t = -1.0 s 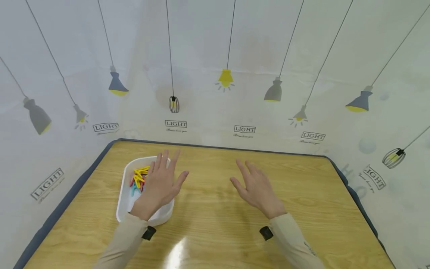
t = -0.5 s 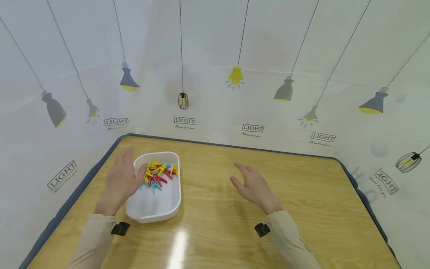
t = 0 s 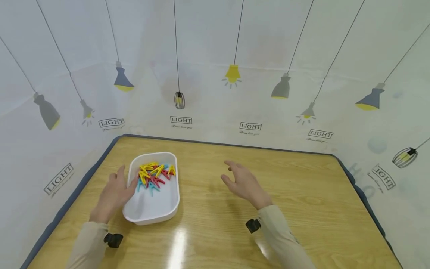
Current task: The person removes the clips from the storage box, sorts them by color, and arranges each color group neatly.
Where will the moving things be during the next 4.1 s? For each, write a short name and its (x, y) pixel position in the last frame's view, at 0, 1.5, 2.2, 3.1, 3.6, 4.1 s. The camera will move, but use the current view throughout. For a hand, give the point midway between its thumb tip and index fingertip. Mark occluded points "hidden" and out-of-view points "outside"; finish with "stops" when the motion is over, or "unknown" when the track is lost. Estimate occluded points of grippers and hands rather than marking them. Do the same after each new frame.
yellow clothespin: hidden hidden hidden (145, 170) (146, 161) (164, 150)
right hand: (223, 167) (155, 158) (152, 166) (155, 170) (155, 159) (172, 150)

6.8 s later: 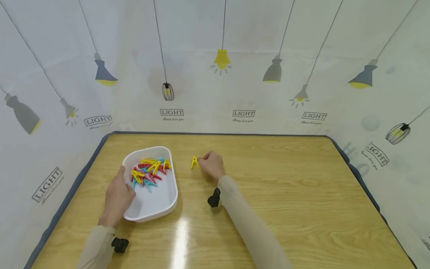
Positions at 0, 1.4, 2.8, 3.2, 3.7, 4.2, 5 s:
yellow clothespin: (155, 167) hidden (150, 155) (158, 147) (180, 141) (197, 145) (208, 155)
right hand: (202, 159) (153, 164) (159, 155) (165, 148) (185, 143) (202, 146) (211, 155)

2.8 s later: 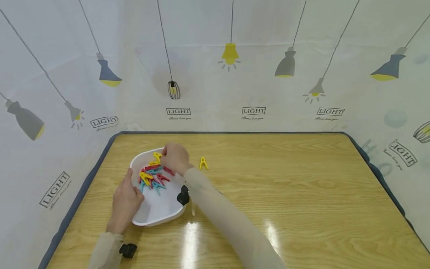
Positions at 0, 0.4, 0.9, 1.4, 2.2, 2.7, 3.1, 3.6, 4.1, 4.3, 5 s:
yellow clothespin: (157, 157) (165, 149) (187, 142) (205, 145) (217, 155) (216, 160) stops
right hand: (166, 157) (172, 149) (192, 143) (210, 147) (220, 156) (219, 160) (219, 161) (220, 162) (214, 148) (202, 143) (157, 151)

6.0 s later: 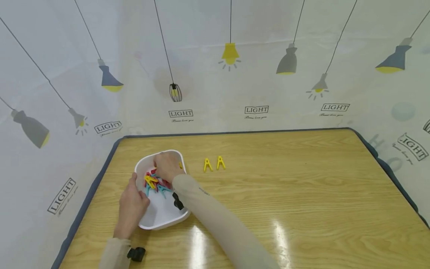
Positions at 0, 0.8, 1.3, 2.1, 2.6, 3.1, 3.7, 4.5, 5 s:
yellow clothespin: hidden hidden hidden (166, 151) (180, 148) (201, 149) (225, 154) (234, 160) (234, 161)
right hand: (162, 168) (167, 163) (167, 160) (172, 149) (186, 146) (208, 147) (229, 152) (239, 161) (239, 160)

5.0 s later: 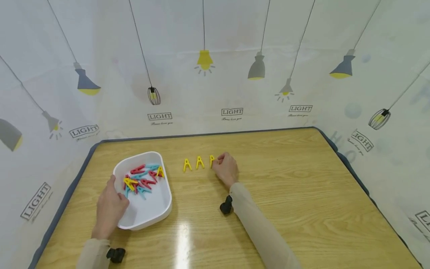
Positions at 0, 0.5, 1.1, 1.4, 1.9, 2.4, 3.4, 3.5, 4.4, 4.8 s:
yellow clothespin: (130, 182) (130, 182) (130, 182) (130, 182) (130, 182) (128, 180) (128, 174) (129, 170) (170, 151) (193, 148)
right hand: (217, 159) (191, 145) (148, 149) (140, 154) (135, 161) (134, 178) (137, 171) (138, 169) (176, 150) (197, 149)

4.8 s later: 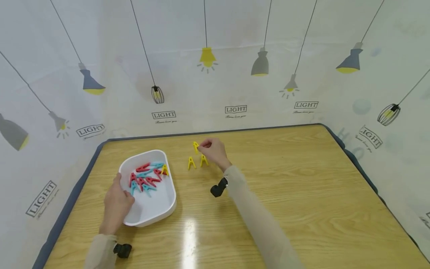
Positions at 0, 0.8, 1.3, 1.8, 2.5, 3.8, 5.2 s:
yellow clothespin: (196, 146) (225, 155) stops
right hand: (201, 147) (229, 154) (229, 156) (232, 149) (188, 138) (152, 169) (157, 163)

